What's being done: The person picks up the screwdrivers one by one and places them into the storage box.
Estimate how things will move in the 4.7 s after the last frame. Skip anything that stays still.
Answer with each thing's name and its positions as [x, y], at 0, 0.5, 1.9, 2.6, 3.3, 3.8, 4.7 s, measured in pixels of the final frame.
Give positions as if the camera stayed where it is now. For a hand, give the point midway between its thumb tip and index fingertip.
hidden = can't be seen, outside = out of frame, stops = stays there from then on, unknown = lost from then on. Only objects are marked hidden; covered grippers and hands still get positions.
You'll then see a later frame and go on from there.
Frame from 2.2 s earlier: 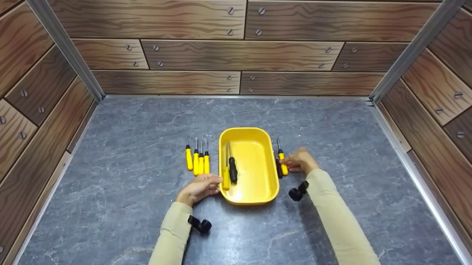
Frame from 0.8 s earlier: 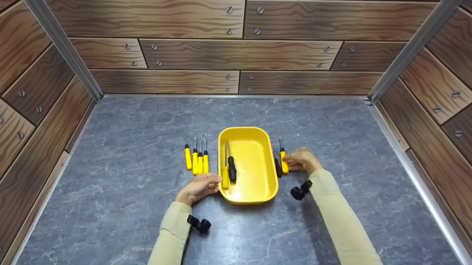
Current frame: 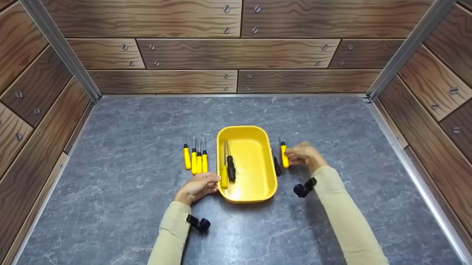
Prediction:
yellow screwdriver with black collar: [284, 152] [281, 147] [265, 146] [258, 148] [253, 150] [250, 151] [245, 154]
right hand: [290, 158] [287, 153] [272, 152] [266, 155] [262, 156] [260, 158] [254, 160]

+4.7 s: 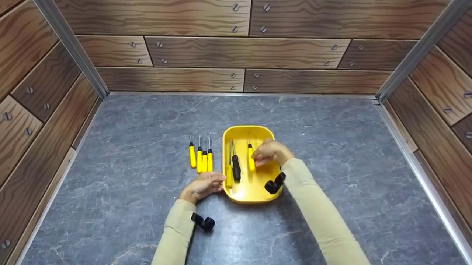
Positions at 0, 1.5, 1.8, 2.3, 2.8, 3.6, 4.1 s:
yellow screwdriver with black collar: [251, 154] [244, 158] stops
right hand: [260, 161] [252, 164] [251, 165] [251, 165] [252, 164] [253, 162] [252, 160]

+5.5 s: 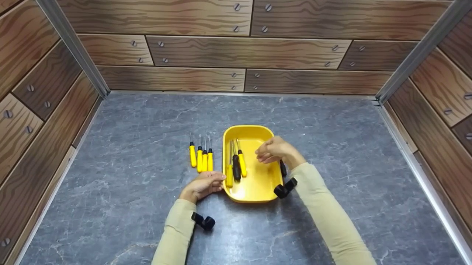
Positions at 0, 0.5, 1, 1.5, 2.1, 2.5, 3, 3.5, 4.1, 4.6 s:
right hand: [263, 155] [268, 155] [274, 155] [279, 155] [284, 156] [287, 158] [291, 163] [290, 167] stops

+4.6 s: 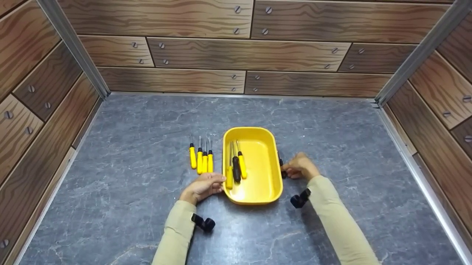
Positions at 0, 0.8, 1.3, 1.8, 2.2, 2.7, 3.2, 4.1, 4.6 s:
small black screwdriver: [282, 166] [283, 165] [284, 165] [283, 164] [284, 162] [284, 158] [285, 154] [277, 150] [273, 148]
right hand: [290, 171] [289, 172] [290, 171] [289, 170] [290, 169] [290, 165] [290, 161] [283, 156] [278, 155]

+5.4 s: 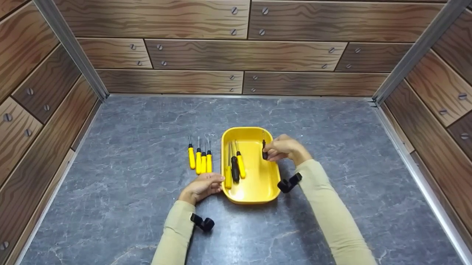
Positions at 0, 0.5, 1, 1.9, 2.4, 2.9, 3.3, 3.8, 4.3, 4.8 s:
small black screwdriver: [264, 147] [259, 148] [255, 149] [248, 152] [245, 153] [245, 155] stops
right hand: [270, 155] [265, 155] [262, 156] [255, 159] [253, 159] [251, 160] [253, 161] [253, 160] [254, 160] [257, 160]

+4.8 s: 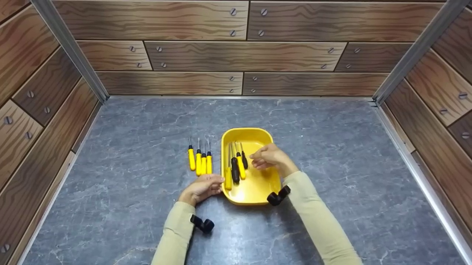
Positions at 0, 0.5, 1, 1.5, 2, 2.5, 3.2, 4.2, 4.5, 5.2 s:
left hand: [233, 182] [233, 182] [233, 182] [230, 181] [216, 177] [201, 173] [192, 166] [201, 161] stops
right hand: [257, 161] [266, 160] [278, 164] [281, 171] [285, 181] stops

